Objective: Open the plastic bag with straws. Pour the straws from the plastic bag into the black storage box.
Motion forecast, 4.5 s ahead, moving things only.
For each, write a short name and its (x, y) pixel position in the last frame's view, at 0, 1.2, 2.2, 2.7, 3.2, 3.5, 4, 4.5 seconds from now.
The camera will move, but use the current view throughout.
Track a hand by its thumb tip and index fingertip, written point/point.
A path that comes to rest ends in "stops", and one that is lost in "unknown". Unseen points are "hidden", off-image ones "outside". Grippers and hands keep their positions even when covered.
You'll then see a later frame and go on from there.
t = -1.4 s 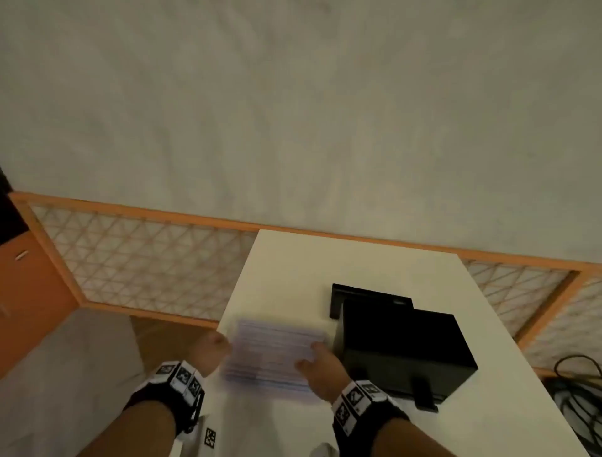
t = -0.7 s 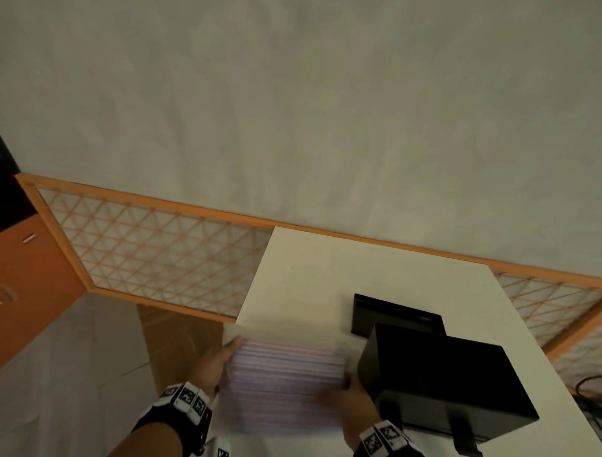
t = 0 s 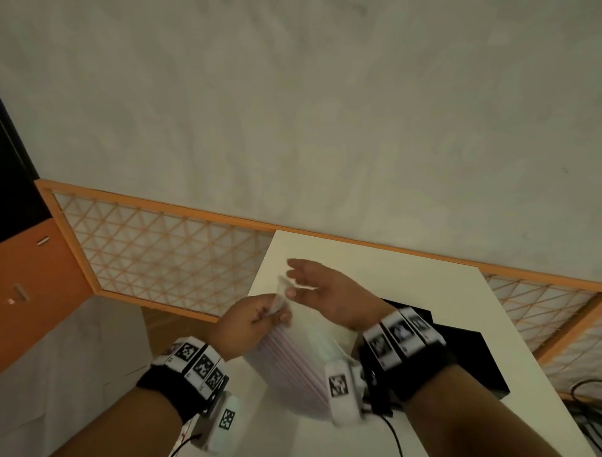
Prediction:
clear plastic bag: (296, 358) (289, 351) (271, 322) (278, 315) (290, 368) (293, 361) (292, 334) (313, 282)
bunch of pink and purple straws: (287, 372) (276, 369) (262, 345) (263, 333) (288, 378) (292, 366) (282, 356) (313, 282)
left hand: (287, 313)/(289, 323) (290, 265)/(285, 274) (228, 243)/(228, 251) (254, 229)/(255, 241) (285, 279)/(275, 271) (261, 267)/(270, 270) (253, 279)/(250, 293) (254, 264)/(251, 264)
right hand: (288, 291)/(285, 269) (298, 298)/(302, 302) (343, 339)/(351, 356) (358, 302)/(366, 328) (300, 286)/(297, 285) (302, 309)/(305, 305) (342, 306)/(339, 314) (372, 282)/(376, 276)

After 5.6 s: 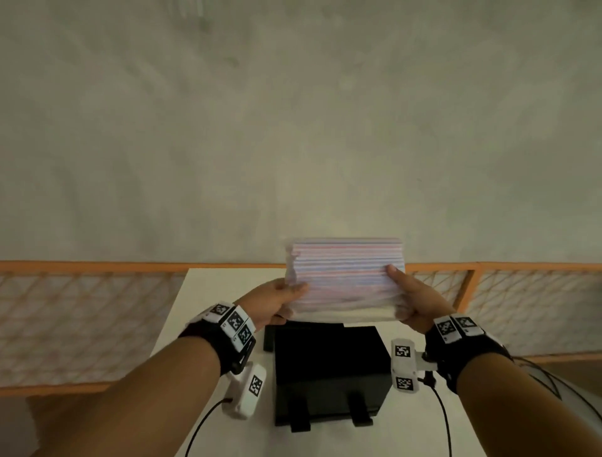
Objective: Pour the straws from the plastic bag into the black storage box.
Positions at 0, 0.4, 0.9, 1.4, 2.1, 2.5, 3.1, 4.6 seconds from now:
clear plastic bag: (346, 280) (346, 307) (344, 314) (340, 313) (337, 310) (335, 311) (341, 312) (348, 318)
bunch of pink and purple straws: (346, 271) (346, 301) (344, 309) (340, 311) (337, 310) (335, 313) (341, 320) (348, 322)
left hand: (311, 284)/(308, 291) (322, 337)/(314, 321) (316, 328)/(306, 316) (306, 337)/(298, 315) (298, 337)/(292, 320) (287, 330)/(285, 328) (314, 325)/(307, 306) (308, 342)/(302, 331)
right hand: (385, 266)/(378, 279) (384, 293)/(382, 291) (378, 303)/(382, 297) (376, 297)/(379, 296) (374, 289)/(377, 293) (377, 288)/(377, 291) (386, 291)/(383, 294) (378, 295)/(393, 285)

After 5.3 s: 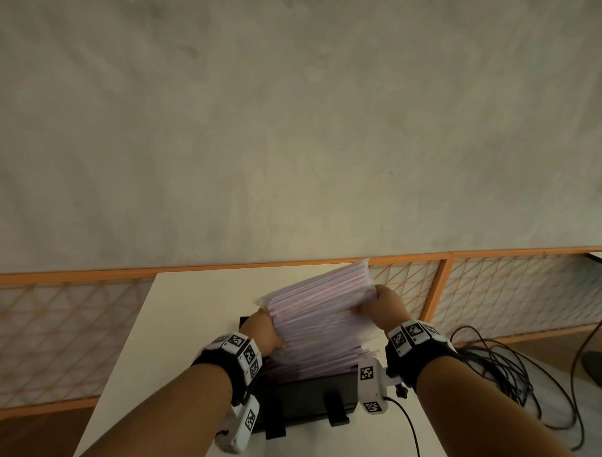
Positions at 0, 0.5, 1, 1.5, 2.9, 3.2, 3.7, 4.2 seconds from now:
bunch of pink and purple straws: (320, 322) (318, 324) (319, 324) (320, 323) (318, 322) (318, 321) (316, 328) (313, 334)
left hand: (284, 347)/(280, 325) (289, 330)/(281, 322) (284, 335)/(281, 309) (280, 327)/(281, 320) (293, 324)/(292, 293) (294, 319)/(294, 298) (281, 287)/(283, 301) (268, 296)/(268, 293)
right hand: (353, 307)/(362, 298) (355, 309)/(360, 316) (355, 316)/(361, 308) (357, 308)/(370, 315) (351, 295)/(362, 287) (342, 282)/(353, 277) (347, 280)/(356, 273) (369, 271)/(365, 275)

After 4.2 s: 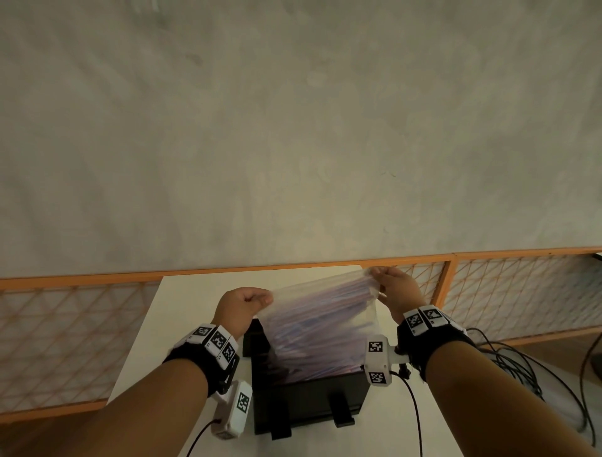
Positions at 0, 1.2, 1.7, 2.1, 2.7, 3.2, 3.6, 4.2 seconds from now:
clear plastic bag: (320, 316) (322, 309) (323, 310) (316, 306) (313, 307) (312, 306) (314, 307) (321, 307)
left hand: (273, 297)/(273, 294) (277, 299)/(269, 305) (285, 316)/(273, 308) (275, 324)/(272, 313) (276, 339)/(267, 338) (281, 344)/(272, 341) (280, 330)/(276, 320) (274, 313)/(271, 313)
right hand: (372, 272)/(368, 276) (359, 283)/(363, 281) (361, 293)/(363, 298) (350, 294)/(362, 288) (349, 311)/(365, 299) (345, 306)/(356, 310) (348, 312)/(355, 300) (354, 295)/(356, 301)

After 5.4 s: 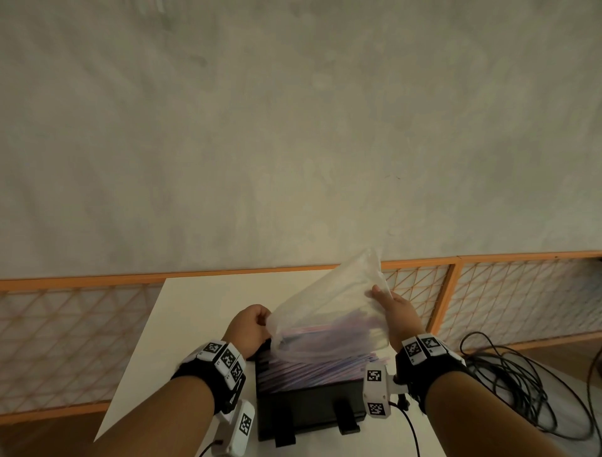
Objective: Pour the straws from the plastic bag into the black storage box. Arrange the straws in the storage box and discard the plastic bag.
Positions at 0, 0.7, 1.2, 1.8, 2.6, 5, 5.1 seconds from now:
clear plastic bag: (331, 316) (327, 307) (327, 310) (326, 314) (303, 293) hidden hidden
bunch of pink and purple straws: (320, 358) (319, 360) (317, 363) (317, 363) (317, 363) (340, 353) (340, 350)
left hand: (270, 333)/(272, 326) (276, 331)/(272, 335) (274, 328)/(274, 331) (269, 345)/(264, 336) (261, 303)/(261, 301) (308, 366)/(307, 347) (312, 372)/(309, 351)
right hand: (372, 287)/(363, 295) (366, 279)/(358, 288) (371, 281)/(362, 287) (371, 283)/(361, 290) (352, 257)/(340, 267) unknown

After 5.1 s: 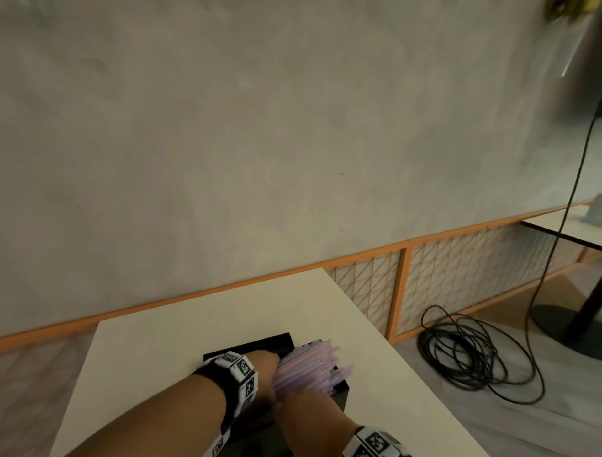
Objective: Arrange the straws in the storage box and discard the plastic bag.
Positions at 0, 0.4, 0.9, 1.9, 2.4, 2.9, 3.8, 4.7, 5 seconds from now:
bunch of pink and purple straws: (303, 372) (299, 369) (291, 373) (283, 387) (273, 393) (285, 372) (269, 362) stops
left hand: (276, 403)/(271, 379) (275, 388)/(275, 371) (270, 388)/(271, 371) (267, 386)/(269, 368) (260, 392)/(264, 377) (261, 377)/(261, 368) (256, 377)/(259, 361) (258, 380)/(263, 361) (257, 380)/(263, 366)
right hand: (295, 414)/(296, 410) (278, 406)/(276, 385) (295, 423)/(291, 405) (303, 381)/(322, 352) (303, 408)/(298, 367) (281, 415)/(280, 408) (280, 404)/(281, 405) (284, 409)/(280, 396) (279, 390)/(275, 383)

